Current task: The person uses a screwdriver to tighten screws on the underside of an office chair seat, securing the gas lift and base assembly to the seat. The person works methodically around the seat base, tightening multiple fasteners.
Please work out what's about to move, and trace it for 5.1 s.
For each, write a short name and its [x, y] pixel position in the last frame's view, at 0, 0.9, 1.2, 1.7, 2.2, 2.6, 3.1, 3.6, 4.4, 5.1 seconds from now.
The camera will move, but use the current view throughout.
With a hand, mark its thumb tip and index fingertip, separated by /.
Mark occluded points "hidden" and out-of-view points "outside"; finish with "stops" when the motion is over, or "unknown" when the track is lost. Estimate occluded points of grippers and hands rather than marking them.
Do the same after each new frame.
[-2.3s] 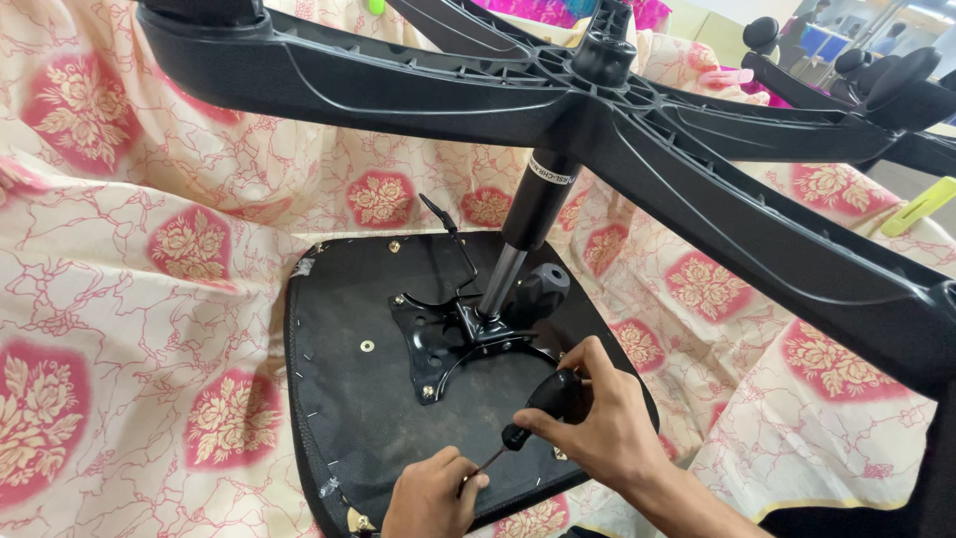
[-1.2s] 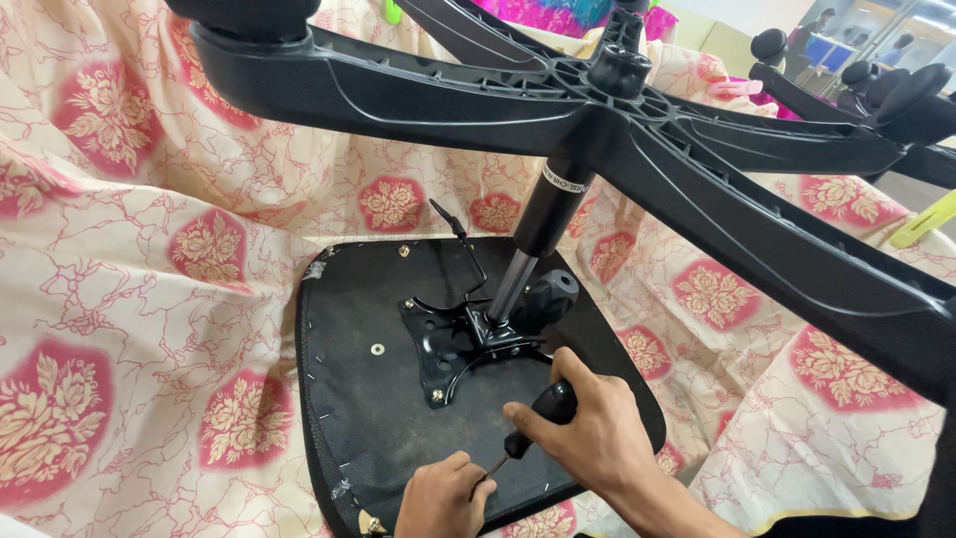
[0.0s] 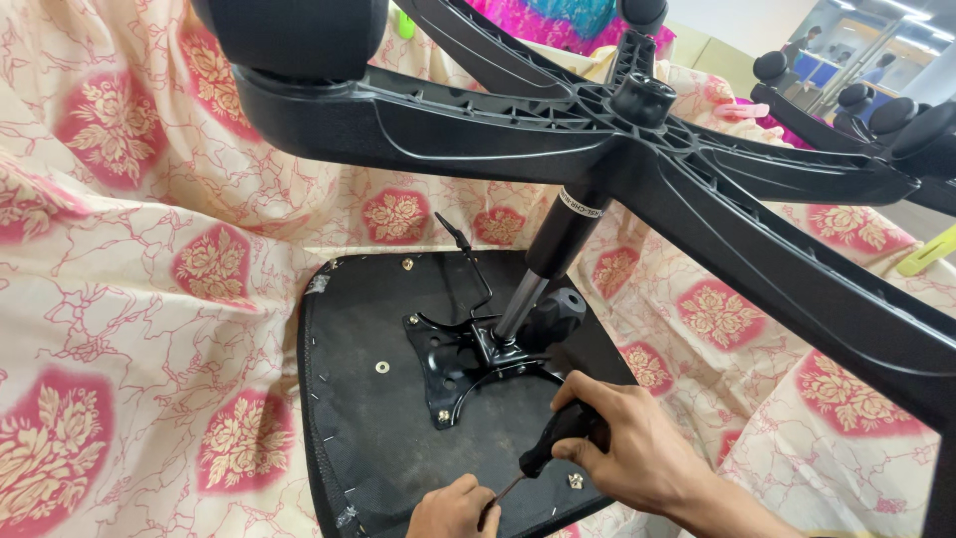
black-handled screwdriver: [547, 447] [545, 461] [544, 458] [546, 471] [547, 459] [549, 468] [558, 468] [576, 416] [567, 420] [591, 438]
right hand: [550, 451]/[560, 406] [521, 460]/[539, 400] [567, 466]/[550, 415] [542, 452]/[597, 451] [583, 464]/[558, 420] [546, 460]/[596, 436] [569, 498]/[545, 417] [609, 413]/[610, 375] [588, 412]/[596, 379] [605, 430]/[616, 396]

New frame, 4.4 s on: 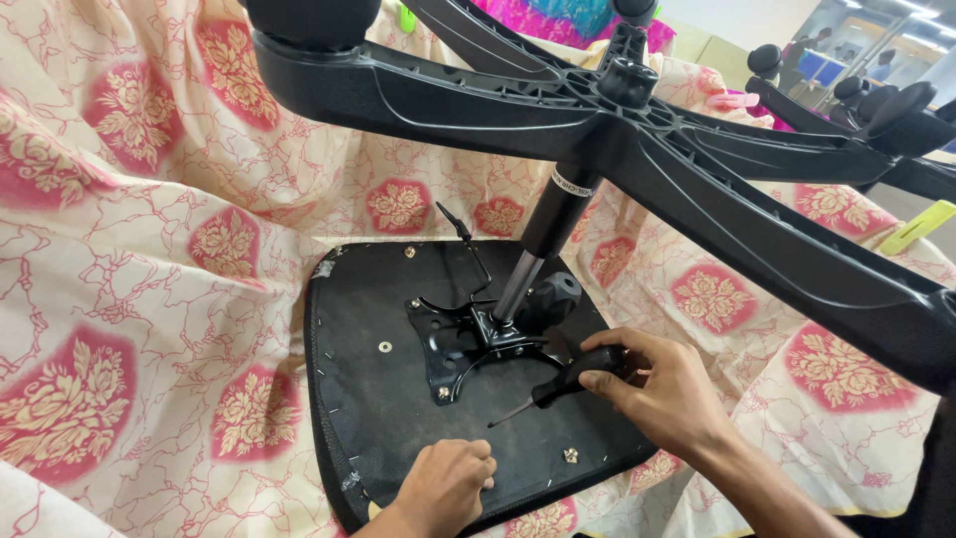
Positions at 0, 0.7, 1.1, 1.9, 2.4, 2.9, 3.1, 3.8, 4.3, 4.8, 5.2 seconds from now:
black-handled screwdriver: [560, 386] [583, 403] [523, 439] [459, 479] [436, 479] [424, 483] [425, 467] [429, 513] [428, 472] [417, 480] [426, 452]
left hand: [482, 478]/[478, 486] [484, 489]/[485, 484] [423, 521]/[422, 494] [400, 533]/[389, 509] [397, 533]/[393, 511] [398, 532]/[391, 512] [404, 534]/[392, 512] [407, 510]/[391, 504] [409, 522]/[385, 516] [391, 516]/[385, 505] [398, 525]/[382, 517]
right hand: [580, 377]/[588, 349] [595, 394]/[607, 365] [537, 421]/[543, 386] [473, 470]/[478, 424] [448, 476]/[451, 420] [402, 513]/[429, 439] [380, 488]/[459, 441] outside/[387, 495] [397, 475]/[474, 457] [423, 505]/[395, 449] [393, 474]/[464, 430]

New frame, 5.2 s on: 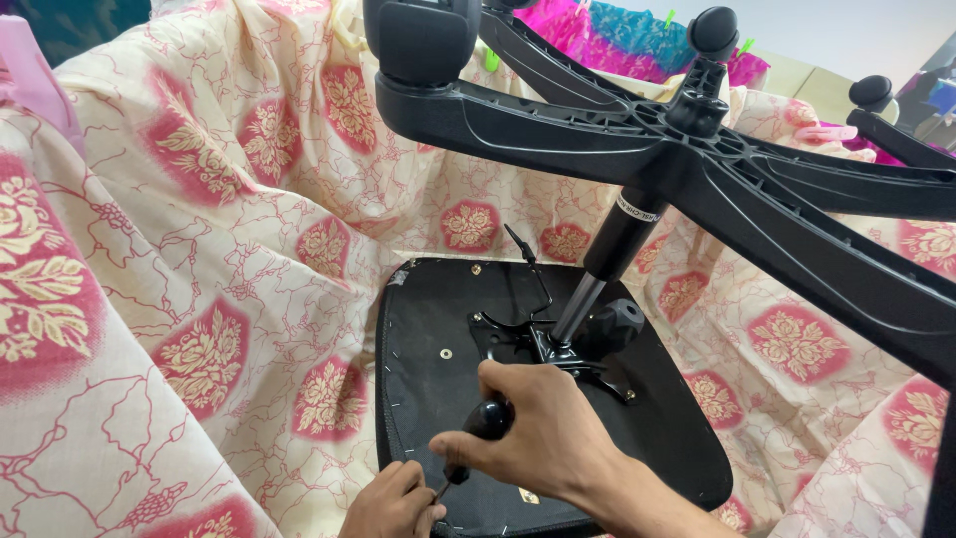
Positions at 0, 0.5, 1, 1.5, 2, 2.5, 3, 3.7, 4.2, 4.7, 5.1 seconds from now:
right hand: [443, 449]/[509, 421] [466, 478]/[452, 429] [467, 467]/[437, 413] [436, 445]/[503, 408] [497, 442]/[446, 411] [442, 474]/[445, 385] [447, 439]/[507, 418] [441, 454]/[473, 380] [449, 441]/[489, 408] [450, 436]/[514, 418] [475, 461]/[451, 412]

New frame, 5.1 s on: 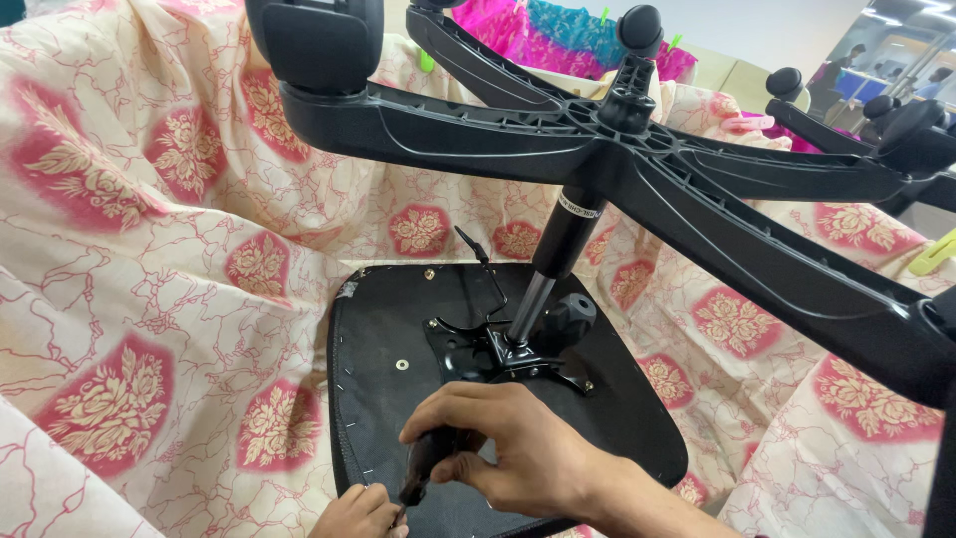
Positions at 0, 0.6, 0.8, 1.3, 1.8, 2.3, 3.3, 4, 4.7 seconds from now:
black-handled screwdriver: [424, 465] [424, 470] [429, 453] [401, 448] [409, 436] [433, 447] [422, 466] stops
right hand: [436, 484]/[406, 437] [433, 496]/[399, 443] [459, 466]/[420, 429] [400, 476]/[384, 413] [376, 465]/[398, 387] [390, 461]/[445, 422] [409, 482]/[412, 420] [406, 481]/[437, 422] [426, 484]/[419, 433]

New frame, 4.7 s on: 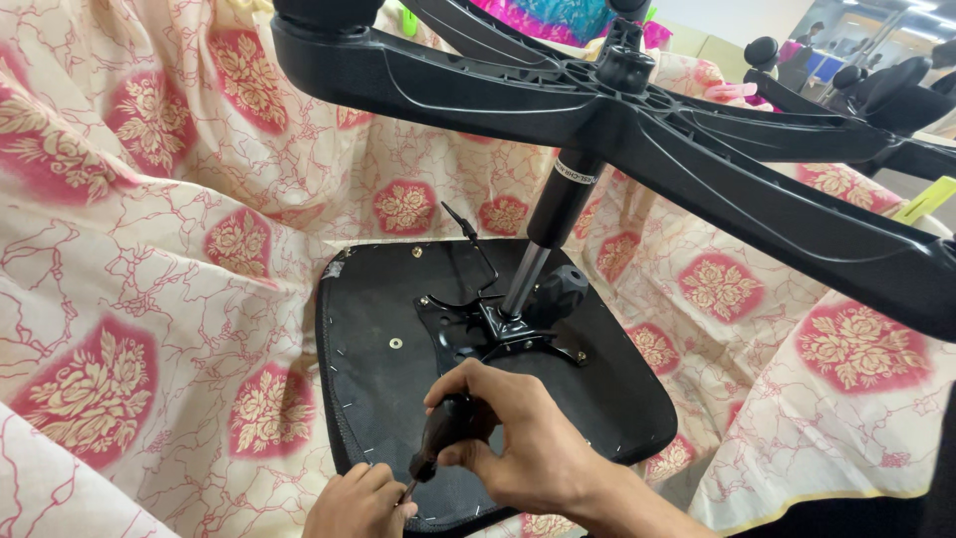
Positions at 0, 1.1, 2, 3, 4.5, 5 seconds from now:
black-handled screwdriver: [435, 442] [452, 449] [569, 385] [663, 386] [666, 377] [671, 378]
left hand: [411, 516]/[402, 496] [414, 509]/[409, 496] [466, 483]/[468, 462] [601, 451]/[592, 444] [609, 425]/[599, 435] [620, 432]/[600, 432]
right hand: [444, 455]/[434, 405] [426, 462]/[484, 418] [576, 380]/[590, 333] [670, 370]/[682, 327] [654, 374]/[675, 326] [665, 372]/[694, 338]

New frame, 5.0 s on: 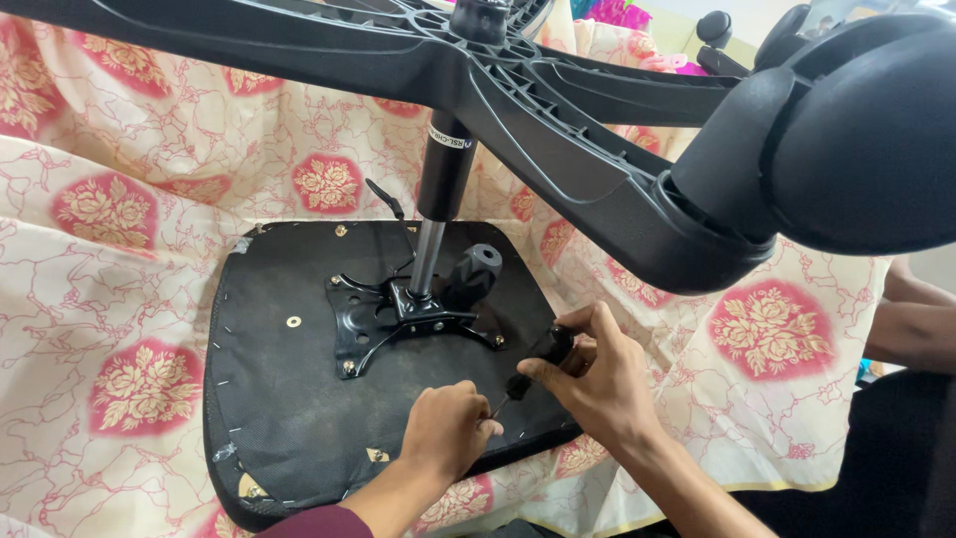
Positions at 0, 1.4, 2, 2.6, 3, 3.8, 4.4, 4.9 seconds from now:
black-handled screwdriver: [532, 371] [503, 365] [510, 365] [502, 354] [519, 365] [521, 373] [508, 366] [495, 354]
left hand: [501, 428]/[481, 428] [474, 422]/[474, 421] [476, 425]/[480, 419] [479, 429]/[478, 426] [485, 429]/[476, 426] [481, 431]/[471, 432] stops
right hand: [524, 365]/[563, 329] [505, 369]/[523, 318] [510, 365]/[517, 324] [516, 359]/[519, 311] [513, 341]/[568, 352] [508, 346]/[562, 368] [503, 359]/[542, 335] [496, 351]/[512, 298]

